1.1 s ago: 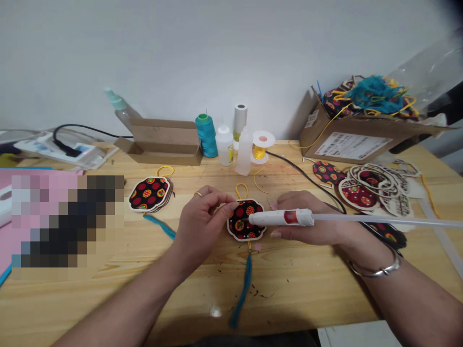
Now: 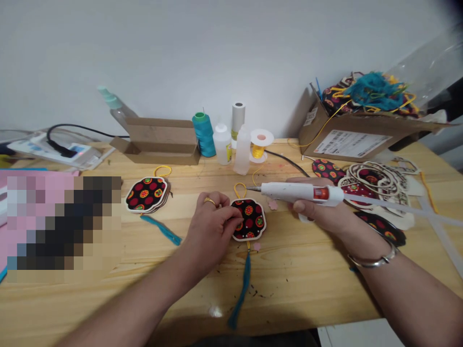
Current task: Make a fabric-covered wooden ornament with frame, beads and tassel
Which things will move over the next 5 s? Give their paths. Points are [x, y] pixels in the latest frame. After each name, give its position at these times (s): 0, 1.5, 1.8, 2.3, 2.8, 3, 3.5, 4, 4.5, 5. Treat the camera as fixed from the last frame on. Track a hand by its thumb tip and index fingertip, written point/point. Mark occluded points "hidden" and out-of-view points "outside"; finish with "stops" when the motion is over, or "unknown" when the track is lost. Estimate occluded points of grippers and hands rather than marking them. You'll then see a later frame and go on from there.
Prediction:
white hot glue gun: [302, 194] [304, 201] [298, 208] [295, 209] [295, 210] [296, 209] [296, 209] [296, 210] [310, 196] [325, 179]
left hand: [237, 215]/[242, 217] [247, 223]/[250, 224] [247, 221]/[250, 223] [246, 221]/[248, 221] [246, 221]/[248, 222] [246, 220]/[248, 222] [246, 219]/[247, 223] [245, 219]/[247, 223] [245, 218]/[247, 222] [251, 214]/[254, 218]
right hand: [290, 206]/[294, 212] [292, 219]/[310, 215] [285, 227]/[300, 222] [284, 226]/[298, 223] [283, 227]/[293, 223] [283, 228]/[294, 224] [284, 228]/[299, 225] [284, 228]/[298, 224] [302, 212]/[307, 211] [320, 183]/[307, 196]

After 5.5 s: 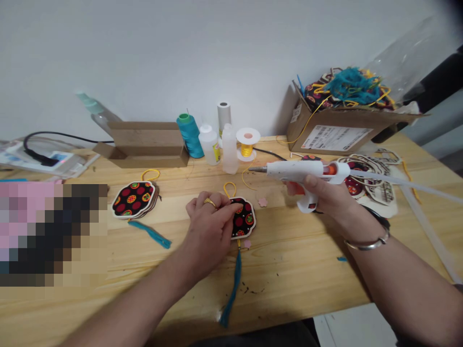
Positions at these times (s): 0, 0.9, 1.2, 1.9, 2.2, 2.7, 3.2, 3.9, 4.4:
white hot glue gun: [307, 173] [305, 175] [304, 175] [287, 187] [288, 185] [286, 186] [286, 187] [287, 186] [289, 185]
left hand: [229, 214]/[244, 210] [228, 220]/[245, 218] [222, 217]/[241, 210] [211, 200]/[217, 200] [222, 207]/[218, 204] [230, 214]/[222, 210] [229, 213]/[222, 208] [228, 209]/[224, 203] [229, 229]/[233, 232]
right hand: [302, 179]/[291, 190] [300, 181]/[291, 192] [298, 181]/[286, 188] [277, 199]/[269, 200] [276, 196]/[269, 200] [274, 197]/[269, 201] [273, 197]/[271, 203] [275, 198]/[270, 203] [278, 196]/[268, 197]

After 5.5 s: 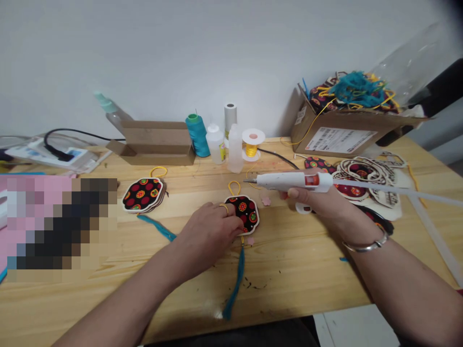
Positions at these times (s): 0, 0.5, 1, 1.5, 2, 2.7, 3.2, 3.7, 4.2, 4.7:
white hot glue gun: [295, 181] [297, 194] [285, 213] [283, 213] [282, 214] [284, 212] [309, 184] [311, 179] [306, 176] [305, 172]
left hand: [242, 228]/[241, 233] [233, 214]/[233, 220] [229, 206]/[231, 211] [228, 207]/[231, 211] [228, 207]/[231, 212] [230, 210]/[233, 216] [240, 223]/[245, 228] [242, 226]/[246, 231] [233, 214]/[232, 215] [241, 224]/[235, 216]
right hand: [284, 191]/[281, 196] [292, 213]/[294, 210] [278, 237]/[289, 228] [275, 237]/[289, 228] [276, 237]/[286, 229] [278, 235]/[287, 228] [308, 196]/[304, 201] [305, 184]/[305, 196] [301, 180]/[294, 190] [298, 175]/[289, 180]

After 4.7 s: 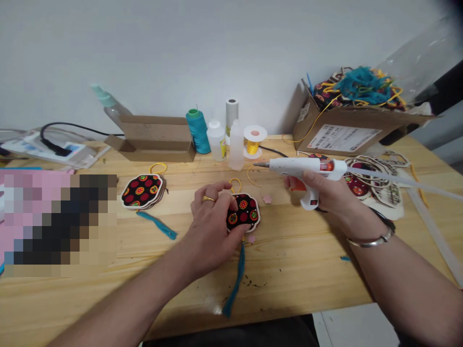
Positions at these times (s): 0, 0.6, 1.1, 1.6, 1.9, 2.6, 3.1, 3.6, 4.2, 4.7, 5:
white hot glue gun: [308, 170] [313, 162] [314, 160] [312, 161] stops
left hand: [241, 222]/[236, 214] [236, 212]/[226, 186] [243, 219]/[226, 178] [246, 223]/[225, 179] [246, 223]/[226, 181] [244, 223]/[226, 183] [244, 223]/[228, 182] [241, 211]/[246, 208] [248, 219]/[252, 225] stops
right hand: [301, 173]/[291, 178] [309, 162]/[297, 170] [310, 160]/[298, 166] [307, 162]/[298, 168] [307, 163]/[295, 166] [304, 164]/[295, 172] stops

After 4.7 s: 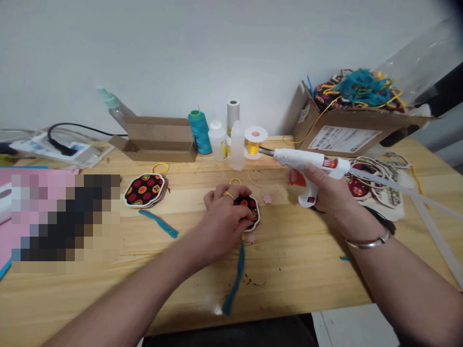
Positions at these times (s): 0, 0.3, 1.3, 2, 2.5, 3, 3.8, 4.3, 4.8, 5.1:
white hot glue gun: [310, 164] [310, 164] [310, 164] [310, 165] [308, 166] [308, 166] [321, 157] [317, 159] [316, 161] [314, 162]
left hand: [250, 218]/[252, 224] [250, 219]/[254, 223] [238, 199]/[240, 204] [230, 211]/[236, 213] [229, 223]/[240, 227] [233, 223]/[241, 227] [171, 166]/[168, 163] [171, 157]/[171, 168] [171, 137]/[172, 134] [167, 136]/[162, 142]
right hand: [303, 166]/[294, 174] [303, 165]/[294, 174] [305, 165]/[294, 173] [300, 167]/[292, 178] [300, 168]/[291, 179] [299, 168]/[291, 176] [316, 155]/[305, 167] [310, 158]/[301, 169] [307, 161]/[299, 169] [305, 162]/[296, 172]

